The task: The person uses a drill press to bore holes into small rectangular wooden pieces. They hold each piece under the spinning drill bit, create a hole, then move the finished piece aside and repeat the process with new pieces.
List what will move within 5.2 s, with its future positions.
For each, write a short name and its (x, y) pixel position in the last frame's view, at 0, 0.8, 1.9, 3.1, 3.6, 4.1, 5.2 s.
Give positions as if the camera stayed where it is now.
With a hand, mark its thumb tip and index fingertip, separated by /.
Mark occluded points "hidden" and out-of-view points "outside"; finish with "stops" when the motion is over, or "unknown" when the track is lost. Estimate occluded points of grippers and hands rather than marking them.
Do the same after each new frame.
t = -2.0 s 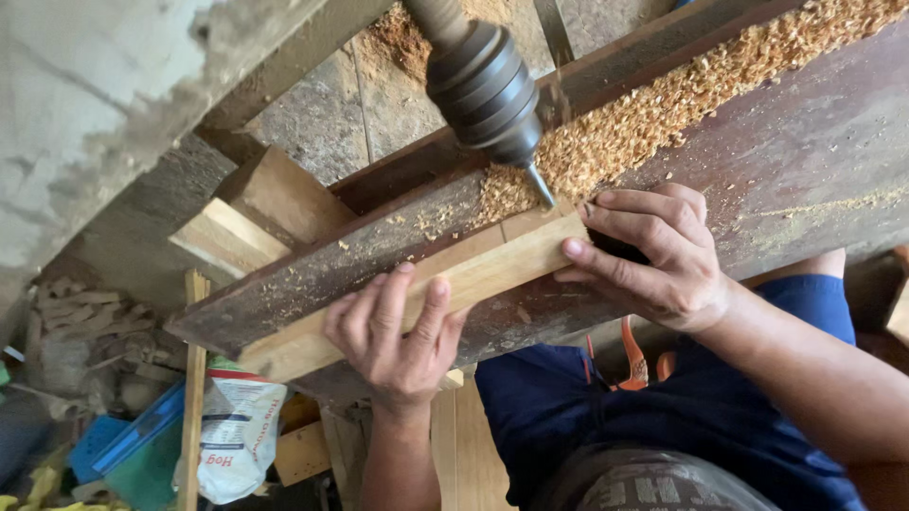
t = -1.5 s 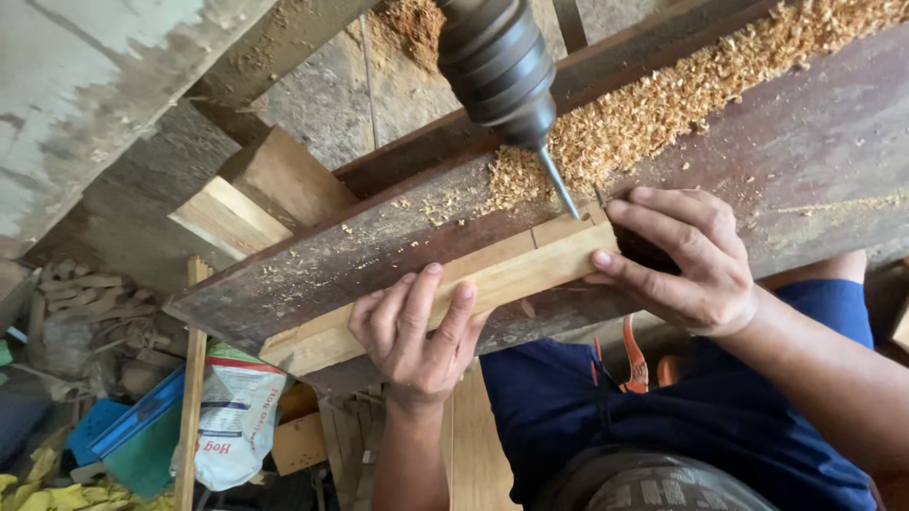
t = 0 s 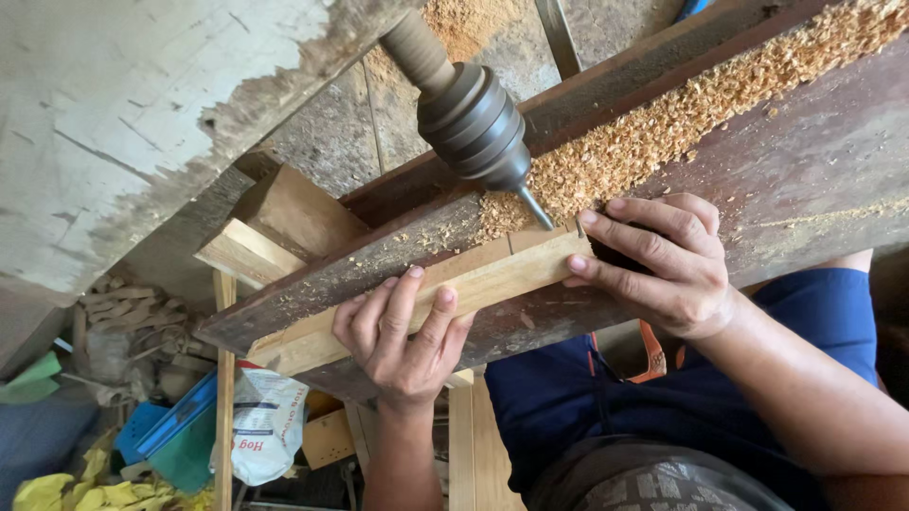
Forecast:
short wooden piece: (422, 297) (444, 316) (433, 296) (461, 317) (457, 307) stops
left hand: (473, 300)/(450, 291) (492, 319)/(465, 306) (482, 306)/(464, 291) (509, 323)/(481, 309) (502, 324)/(479, 309) (504, 311)/(481, 301) (501, 310)/(479, 297)
right hand: (573, 281)/(570, 255) (601, 287)/(589, 265) (583, 284)/(579, 260) (602, 291)/(593, 266) (608, 291)/(598, 271) (602, 285)/(597, 261) (594, 282)/(597, 260)

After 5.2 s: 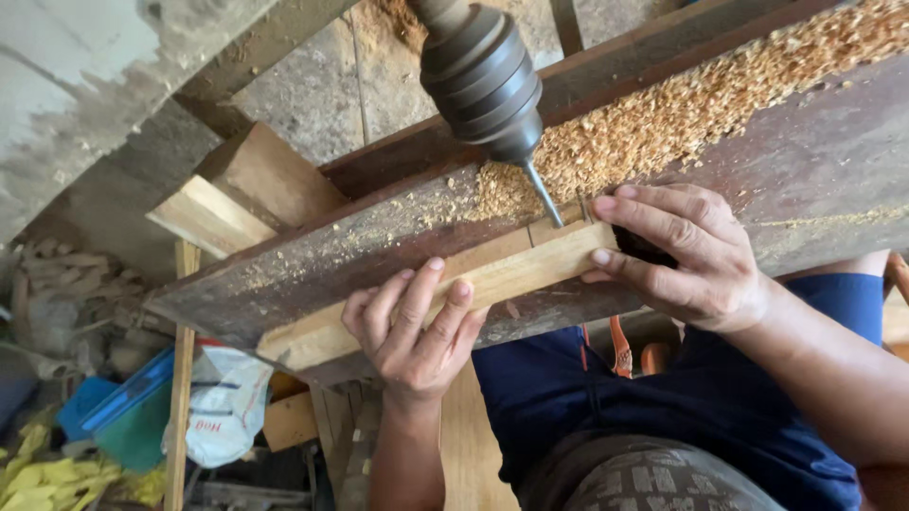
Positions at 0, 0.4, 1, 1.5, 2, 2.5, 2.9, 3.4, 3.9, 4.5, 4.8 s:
short wooden piece: (438, 290) (436, 285) (424, 270) (439, 286) (435, 301) (446, 287) (440, 281) (438, 278) (426, 267) (443, 289) (443, 302)
left hand: (489, 298)/(469, 284) (489, 295)/(469, 280) (478, 282)/(461, 268) (486, 302)/(461, 284) (484, 317)/(461, 296) (495, 298)/(480, 280) (494, 295)/(477, 279) (493, 292)/(477, 275) (488, 282)/(470, 265) (493, 298)/(465, 281) (493, 299)/(468, 288)
right hand: (589, 273)/(595, 250) (592, 274)/(596, 248) (585, 263)/(593, 237) (588, 270)/(589, 242) (601, 292)/(591, 267) (603, 276)/(612, 250) (605, 270)/(609, 247) (611, 272)/(608, 244) (598, 265)/(600, 236) (594, 267)/(586, 241) (596, 277)/(592, 254)

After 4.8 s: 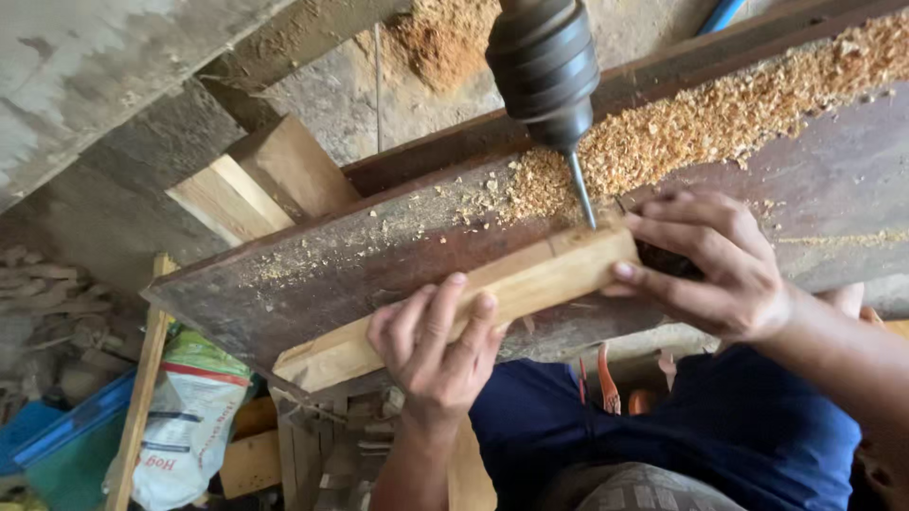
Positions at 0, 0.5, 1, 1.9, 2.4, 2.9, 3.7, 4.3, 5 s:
short wooden piece: (456, 302) (467, 282) (467, 279) (458, 265) (474, 294) (481, 301) (481, 283) (478, 275) (472, 261)
left hand: (505, 305)/(485, 287) (518, 295)/(509, 271) (519, 298)/(508, 272) (513, 281)/(502, 253) (507, 317)/(489, 295) (534, 314)/(519, 291) (533, 300)/(522, 273) (533, 289)/(524, 263) (528, 283)/(518, 250)
right hand: (610, 285)/(611, 257) (630, 279)/(637, 247) (630, 276)/(641, 246) (630, 259)/(636, 231) (628, 273)/(619, 244) (652, 290)/(645, 257) (657, 265)/(640, 237) (646, 263)/(641, 232) (643, 254)/(643, 222)

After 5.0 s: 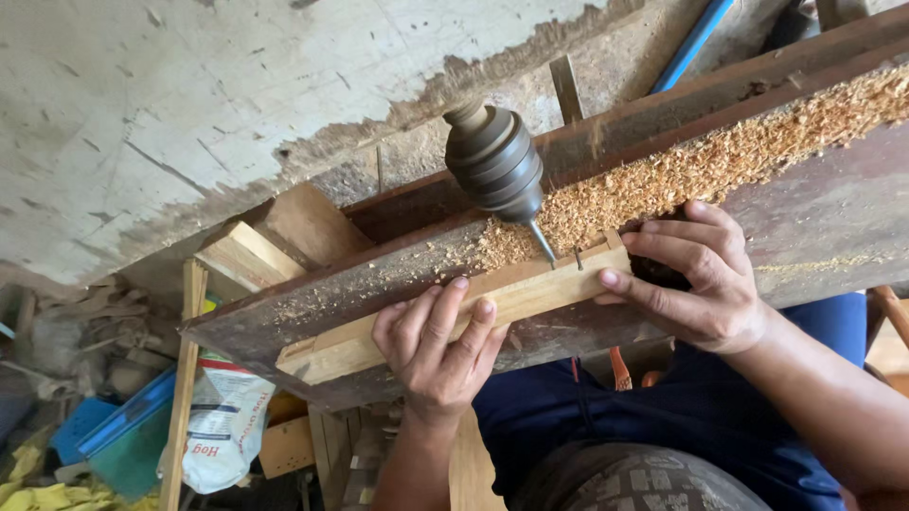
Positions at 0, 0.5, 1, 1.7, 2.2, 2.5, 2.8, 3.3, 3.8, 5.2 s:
short wooden piece: (454, 308) (463, 323) (440, 341) (431, 325) (451, 319) (434, 324) (425, 326) (433, 319) (490, 354) outside
left hand: (509, 319)/(492, 302) (508, 332)/(489, 315) (484, 341)/(463, 329) (487, 330)/(464, 319) (509, 319)/(490, 302) (492, 328)/(468, 309) (480, 334)/(455, 318) (493, 327)/(470, 311) (528, 336)/(521, 338) outside
right hand: (608, 298)/(603, 275) (596, 304)/(596, 283) (572, 317)/(562, 297) (578, 314)/(573, 294) (613, 292)/(605, 276) (584, 306)/(578, 284) (584, 311)/(564, 289) (598, 308)/(578, 287) (628, 332)/(637, 310) outside

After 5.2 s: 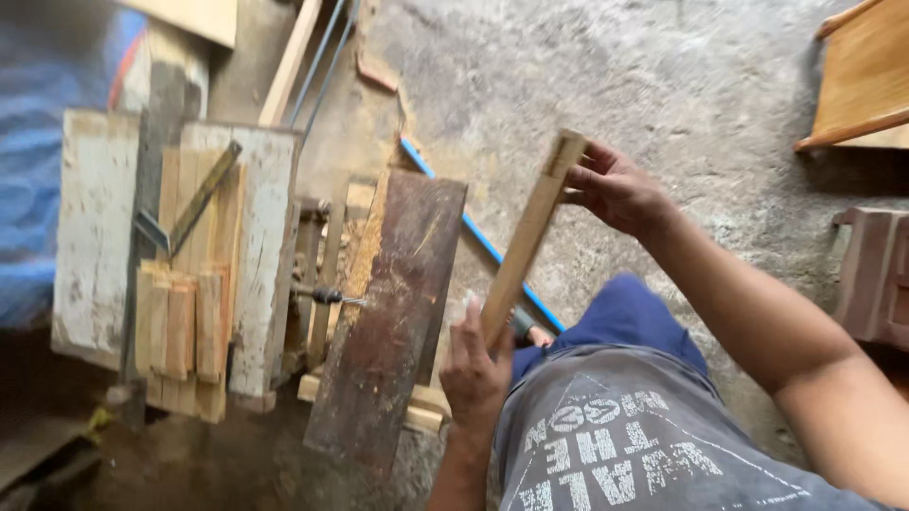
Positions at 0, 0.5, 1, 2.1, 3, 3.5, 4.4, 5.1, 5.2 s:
short wooden piece: (530, 241) (735, 195) (823, 222) outside outside hidden hidden hidden hidden
long wooden piece: hidden hidden hidden outside outside outside (708, 318) (383, 254) (377, 263)
left hand: (514, 329)/(478, 300) (704, 309)/(704, 288) (784, 327)/(766, 290) outside outside outside (673, 464)/(649, 498) (413, 343)/(385, 358) (398, 361)/(347, 378)
right hand: (573, 168)/(557, 149) outside/(799, 109) outside outside outside outside (724, 234)/(690, 227) (415, 284)/(376, 270) (411, 300)/(374, 294)

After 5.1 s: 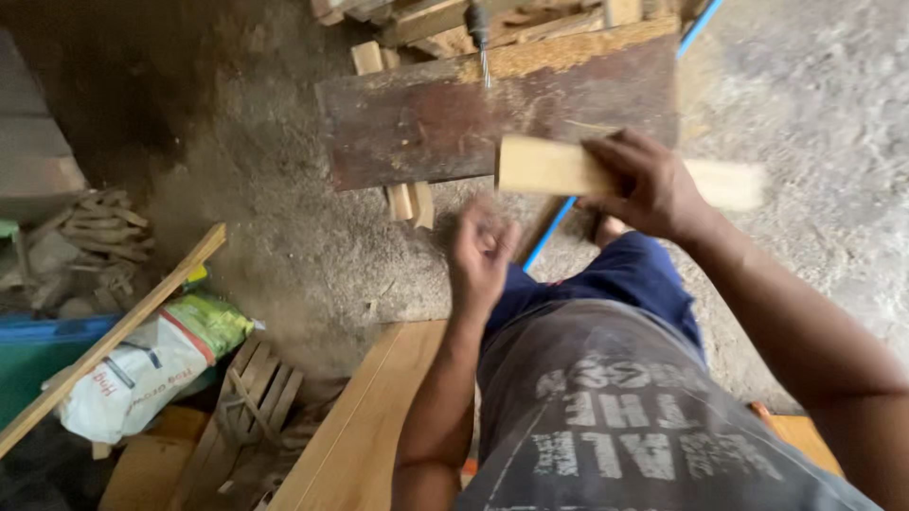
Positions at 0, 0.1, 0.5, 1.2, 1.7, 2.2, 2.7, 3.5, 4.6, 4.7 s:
long wooden piece: (632, 173) (613, 162) (543, 108) (555, 67) (557, 72) (559, 71) (559, 69) (553, 81) (545, 71) (545, 68)
left hand: (521, 226)/(487, 194) (495, 219)/(453, 170) (474, 163)/(450, 125) (491, 116)/(475, 94) (491, 115)/(477, 93) (490, 114)/(477, 91) (488, 110)/(478, 89) (491, 125)/(473, 103) (490, 113)/(473, 90) (490, 109)/(472, 87)
right hand: (592, 205)/(594, 145) (564, 198)/(559, 153) (520, 152)/(508, 119) (530, 106)/(515, 89) (529, 104)/(513, 87) (529, 104)/(515, 88) (528, 100)/(514, 83) (528, 119)/(515, 102) (527, 97)/(511, 85) (520, 98)/(507, 82)

